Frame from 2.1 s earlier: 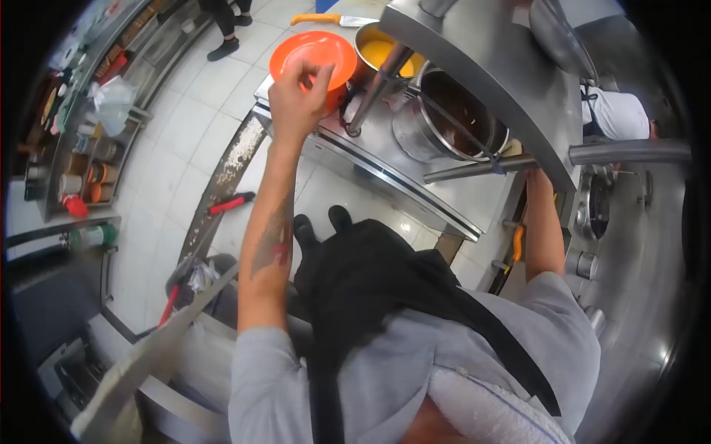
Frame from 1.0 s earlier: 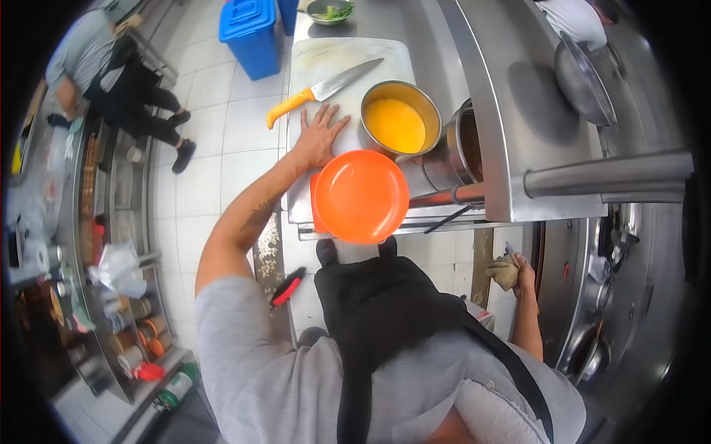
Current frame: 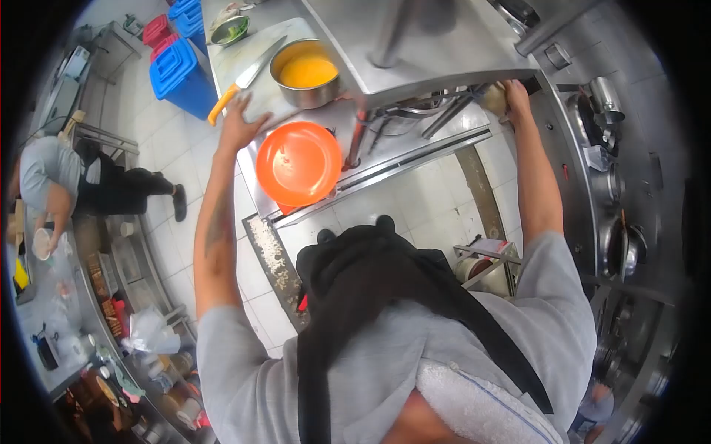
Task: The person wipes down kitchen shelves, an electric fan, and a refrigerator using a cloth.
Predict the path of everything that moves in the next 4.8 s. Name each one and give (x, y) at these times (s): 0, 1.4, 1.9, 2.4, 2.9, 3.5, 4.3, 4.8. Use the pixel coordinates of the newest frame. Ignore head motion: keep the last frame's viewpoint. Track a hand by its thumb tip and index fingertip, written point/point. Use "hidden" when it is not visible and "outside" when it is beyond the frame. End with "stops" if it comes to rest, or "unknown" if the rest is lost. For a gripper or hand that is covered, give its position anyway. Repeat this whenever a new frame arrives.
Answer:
purple cloth: hidden (478, 171) (363, 273) (230, 333) (249, 289) (290, 279) (235, 327) (211, 334)
tan cloth: (494, 100) (506, 175) (389, 266) (261, 337) (273, 291) (321, 283) (262, 333) (214, 306)
left hand: (267, 116)/(248, 94) (380, 267)/(370, 272) (362, 295)/(358, 304) (227, 401)/(208, 366) (231, 392)/(226, 371) (344, 322)/(345, 326) (233, 335)/(234, 314) (209, 328)/(200, 321)
right hand: (497, 76)/(493, 78) (487, 149)/(473, 151) (365, 269)/(360, 269) (241, 341)/(236, 332) (261, 296)/(251, 291) (303, 284)/(294, 276) (237, 322)/(225, 305) (213, 302)/(206, 300)

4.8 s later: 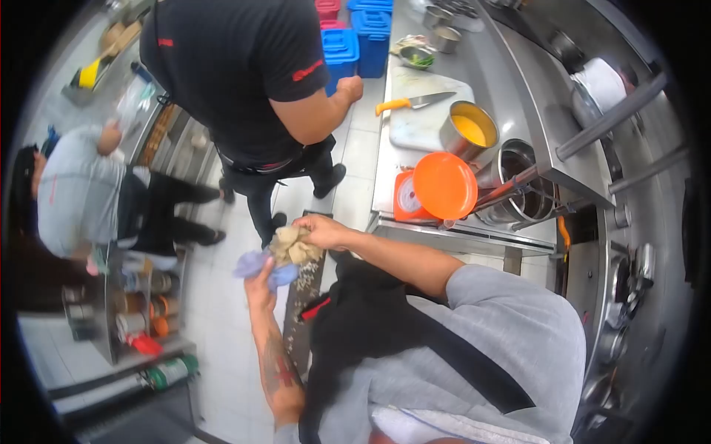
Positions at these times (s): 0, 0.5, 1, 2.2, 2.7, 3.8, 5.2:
purple cloth: (264, 268) (201, 170) (224, 111) (265, 40) (225, 5) outside hidden
tan cloth: (294, 245) (240, 163) (258, 124) (266, 33) (227, 9) outside hidden
left hand: (269, 261)/(260, 250) (202, 167)/(205, 169) (225, 108)/(224, 109) (247, 25)/(246, 26) (224, 3)/(229, 4) outside outside
right hand: (298, 241)/(290, 235) (241, 153)/(240, 160) (257, 115)/(258, 120) (266, 33)/(266, 36) outside outside outside

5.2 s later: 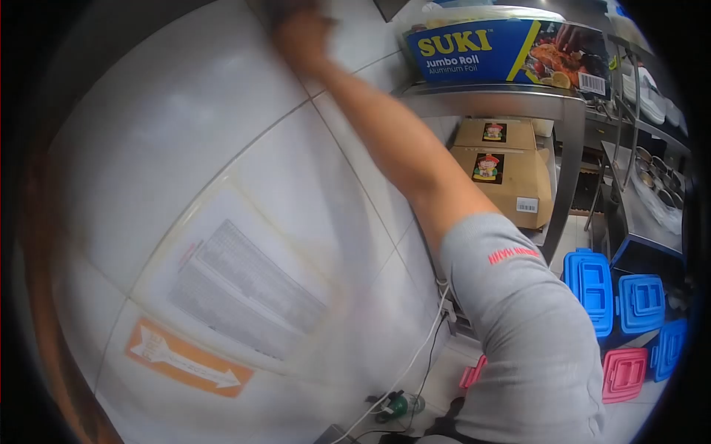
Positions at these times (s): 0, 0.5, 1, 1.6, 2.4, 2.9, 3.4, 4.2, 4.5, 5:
purple cloth: hidden (379, 288) (450, 319) (330, 258) (397, 298) (421, 222) (409, 200) (578, 253) (567, 202) (537, 264)
tan cloth: hidden hidden hidden (309, 257) hidden hidden hidden (596, 219) hidden hidden
left hand: (54, 163)/(55, 148) outside (434, 306)/(451, 303) (338, 381)/(328, 353) (400, 309)/(385, 295) (437, 235)/(419, 223) (429, 203)/(411, 197) (555, 293)/(554, 243) (546, 214)/(540, 180) (488, 282)/(500, 273)
right hand: (270, 28)/(277, 21) (372, 308)/(377, 281) (467, 297)/(466, 289) (312, 284)/(324, 247) (400, 291)/(399, 290) (548, 285)/(538, 274) (560, 269)/(562, 259) (555, 270)/(579, 241) (556, 219)/(565, 201) (529, 274)/(531, 259)

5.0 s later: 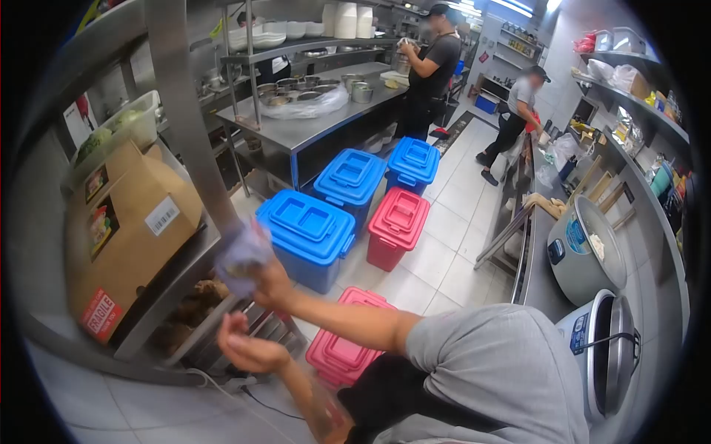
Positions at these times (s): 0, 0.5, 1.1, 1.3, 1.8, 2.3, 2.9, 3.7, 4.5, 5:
purple cloth: (242, 258) (309, 339) (257, 313) (213, 346) (274, 324) (240, 344) (278, 323) (358, 275) (288, 94) (244, 172)
tan cloth: hidden hidden hidden (244, 340) (295, 334) (263, 332) (295, 334) (355, 335) (280, 168) (261, 190)
left hand: (227, 340)/(223, 315) (298, 370)/(303, 357) (266, 305)/(255, 314) (230, 329)/(223, 337) (288, 325)/(284, 322) (241, 341)/(246, 340) (295, 330)/(292, 328) (345, 321)/(330, 307) (219, 287)/(180, 212) unknown
right hand: (248, 276)/(231, 261) (327, 356)/(300, 348) (387, 332)/(376, 334) (377, 327)/(366, 330) (357, 325)/(344, 325) (380, 340)/(370, 330) (397, 324)/(390, 320) (369, 265)/(359, 259) (299, 145)/(292, 106) (252, 200)/(239, 186)

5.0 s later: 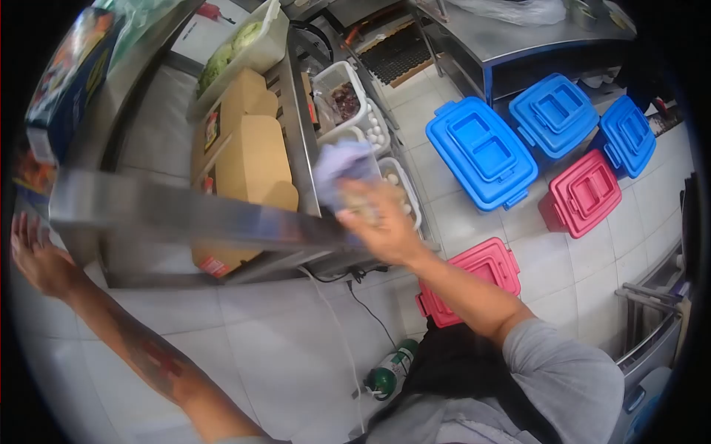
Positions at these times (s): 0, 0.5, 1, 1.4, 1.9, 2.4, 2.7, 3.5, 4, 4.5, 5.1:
purple cloth: (344, 172) (283, 80) (313, 174) (311, 289) (76, 321) (87, 306) (187, 364) (148, 265) (163, 289) (194, 328) (480, 271)
tan cloth: (361, 202) (363, 211) (365, 221) (367, 229) (103, 205) (118, 185) (298, 270) (236, 255) (289, 190) (398, 83) (509, 199)
left hand: (29, 239)/(25, 222) (67, 248)/(55, 235) (243, 263)/(237, 229) (250, 356)/(235, 314) (93, 312)/(82, 324) (100, 312)/(87, 311) (217, 437)/(192, 401) (87, 351)/(79, 324) (60, 282)/(55, 269) (263, 318)/(261, 316) (469, 259)/(466, 233)
right hand: (341, 219)/(333, 193) (281, 86)/(284, 78) (307, 186)/(316, 173) (305, 290)/(295, 258) (250, 405)/(232, 343) (232, 405)/(209, 364) (180, 364)/(166, 339) (153, 279)/(153, 250) (138, 223)/(141, 207) (185, 335)/(175, 301) (528, 296)/(520, 246)

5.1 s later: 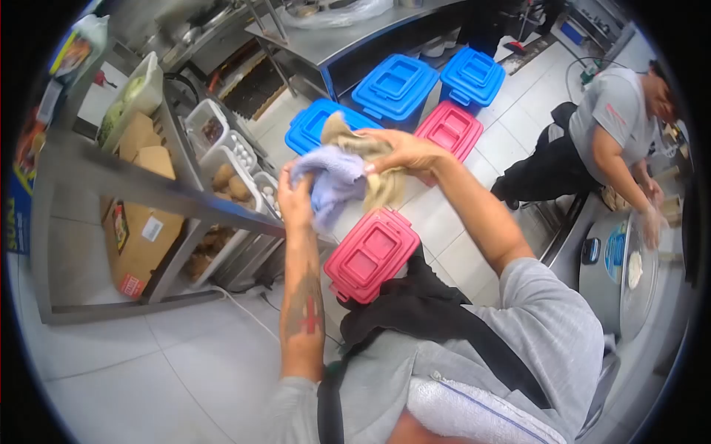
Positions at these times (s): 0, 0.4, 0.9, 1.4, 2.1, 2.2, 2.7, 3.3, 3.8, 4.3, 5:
purple cloth: (330, 182) (330, 126) (377, 133) (384, 196) (437, 241) (446, 248) (466, 277) (458, 334) (485, 357) (480, 441) (446, 424)
tan cloth: (367, 161) (433, 127) (465, 41) (341, 39) (341, 39) (341, 39) (341, 39) hidden hidden hidden hidden
left hand: (315, 175)/(306, 160) (316, 115)/(314, 107) (352, 119)/(362, 115) (376, 182)/(374, 197) (445, 218)/(445, 222) (467, 226)/(457, 234) (438, 222)/(432, 226) (444, 289)/(455, 279) (491, 356)/(490, 345) (465, 433)/(483, 443) (427, 406)/(426, 420)
right hand: (364, 167)/(346, 145) (470, 99)/(456, 90) (500, 2)/outside (404, 189)/(401, 173) (451, 249)/(468, 201) (440, 262)/(452, 220) (497, 300)/(499, 293) (485, 349)/(507, 339) (492, 358)/(473, 349) outside/(499, 438) (373, 391)/(372, 382)

